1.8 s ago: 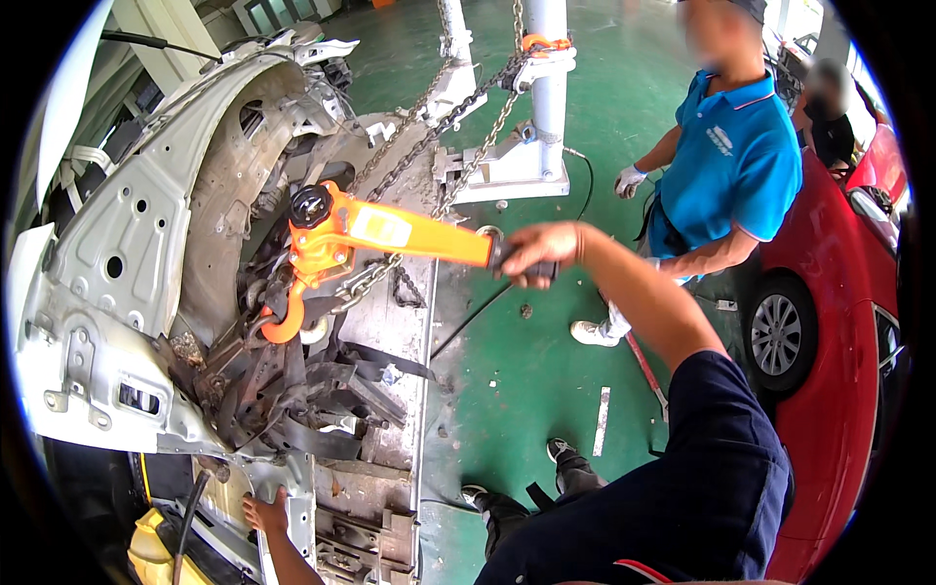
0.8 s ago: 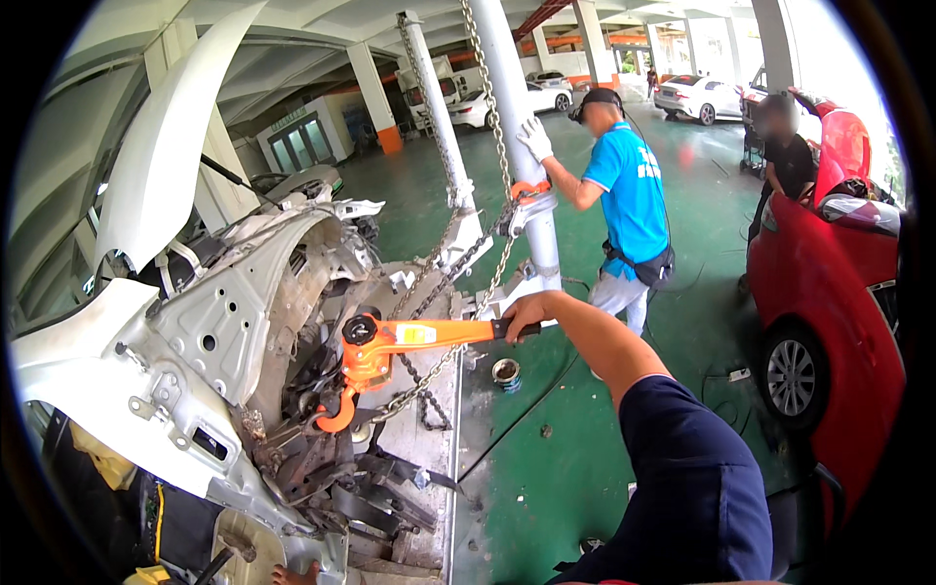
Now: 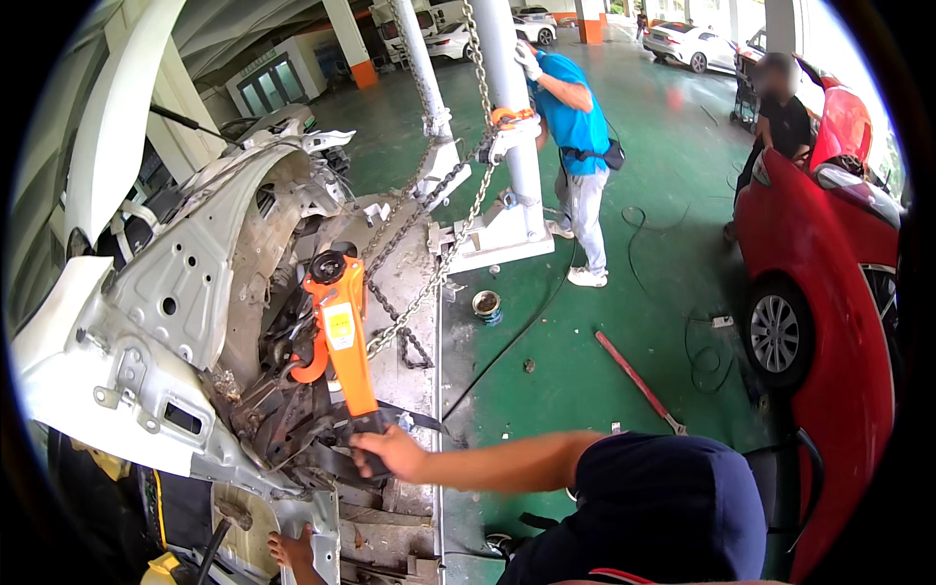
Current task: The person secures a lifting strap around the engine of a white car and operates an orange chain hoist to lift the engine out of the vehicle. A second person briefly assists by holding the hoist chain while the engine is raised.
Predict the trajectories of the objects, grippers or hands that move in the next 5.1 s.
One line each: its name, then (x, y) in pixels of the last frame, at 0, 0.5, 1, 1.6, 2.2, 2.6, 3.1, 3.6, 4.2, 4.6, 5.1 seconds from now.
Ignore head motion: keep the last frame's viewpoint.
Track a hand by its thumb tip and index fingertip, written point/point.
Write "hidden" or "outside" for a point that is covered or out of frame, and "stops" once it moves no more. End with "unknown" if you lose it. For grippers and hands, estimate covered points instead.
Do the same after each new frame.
orange lever chain hoist: (338, 322) (376, 272) (338, 324) (372, 266) (339, 321) (367, 292) (360, 306) (350, 313) (363, 299) (344, 317) (371, 277)
right hand: (359, 437)/(363, 445) (494, 274)/(491, 272) (363, 436)/(370, 445) (486, 263)/(488, 251) (361, 430)/(368, 438) (483, 343)/(482, 336) (453, 394)/(456, 397) (398, 422)/(401, 420) (459, 376)/(466, 378) (390, 423)/(396, 424) (496, 293)/(486, 295)

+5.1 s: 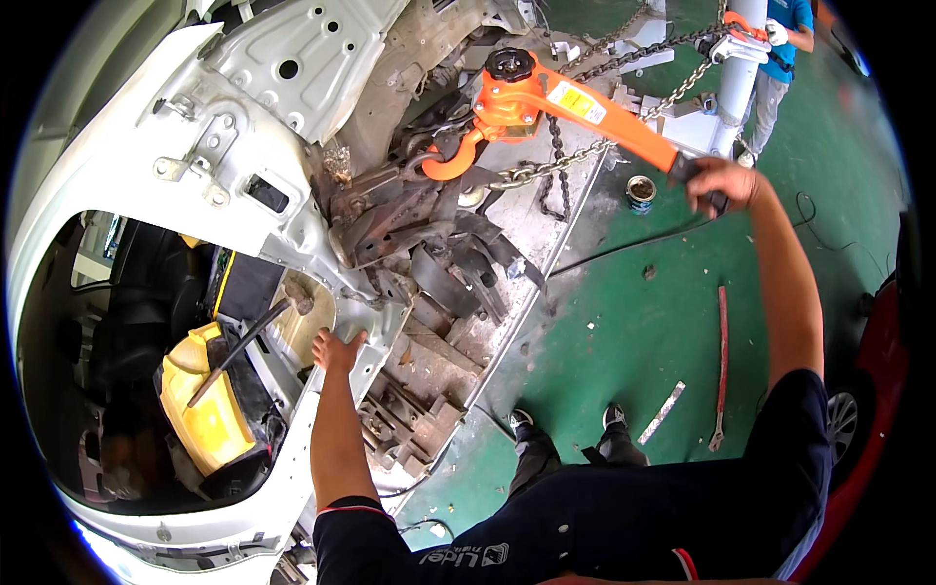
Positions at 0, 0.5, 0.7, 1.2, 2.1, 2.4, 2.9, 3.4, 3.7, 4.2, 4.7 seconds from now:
orange lever chain hoist: (559, 102) (534, 126) (519, 127) (502, 121) (546, 107) (566, 106) (550, 127) (529, 135) (540, 99) (483, 135) (575, 89)
left hand: (365, 337)/(322, 331) (365, 335)/(321, 331) (364, 336)/(321, 331) (356, 329)/(317, 328) (193, 299)/(198, 287) (105, 235)/(116, 234) (142, 175)/(134, 225) (150, 174)/(129, 225) (160, 182)/(138, 220) (151, 183)/(138, 217) (161, 172)/(134, 218)
right hand: (689, 191)/(675, 186) (569, 266)/(570, 258) (519, 270)/(524, 264) (607, 260)/(603, 242) (685, 205)/(681, 195) (712, 155)/(698, 146) (677, 230)/(664, 213) (587, 270)/(588, 255) (702, 162)/(683, 151) (504, 266)/(517, 255) (703, 164)/(682, 150)

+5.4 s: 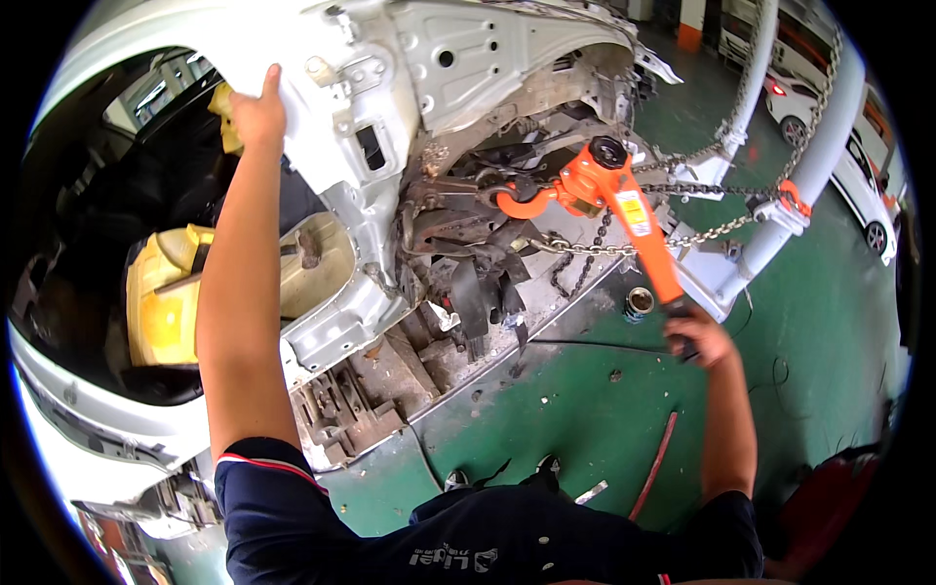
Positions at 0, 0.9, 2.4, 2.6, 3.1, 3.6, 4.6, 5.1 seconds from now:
black smartphone: hidden hidden hidden hidden hidden hidden (192, 219) (240, 185)
left hand: (277, 67)/(249, 84) (284, 66)/(251, 87) (302, 200)/(289, 198) (414, 459)/(407, 452) (376, 546)/(382, 552) (358, 523)/(359, 525) (233, 370)/(230, 369) (235, 381)/(233, 378)
right hand: (673, 320)/(669, 307) (705, 298)/(701, 291) (642, 328)/(623, 326) (657, 361)/(632, 361) (576, 485)/(576, 488) (539, 529)/(540, 531) (290, 287)/(293, 278) (257, 198)/(263, 185)

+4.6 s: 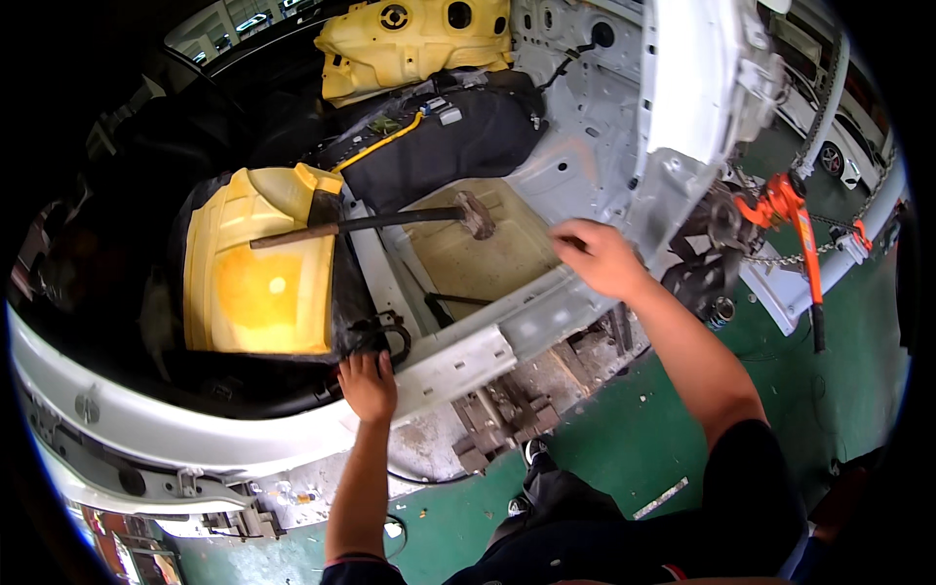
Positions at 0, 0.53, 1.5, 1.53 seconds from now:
black smartphone: (385, 124) (378, 122) (650, 463) (683, 492)
right hand: (560, 243)/(556, 232) (389, 144)/(396, 130) (637, 433)/(597, 426) (656, 458)/(618, 449)

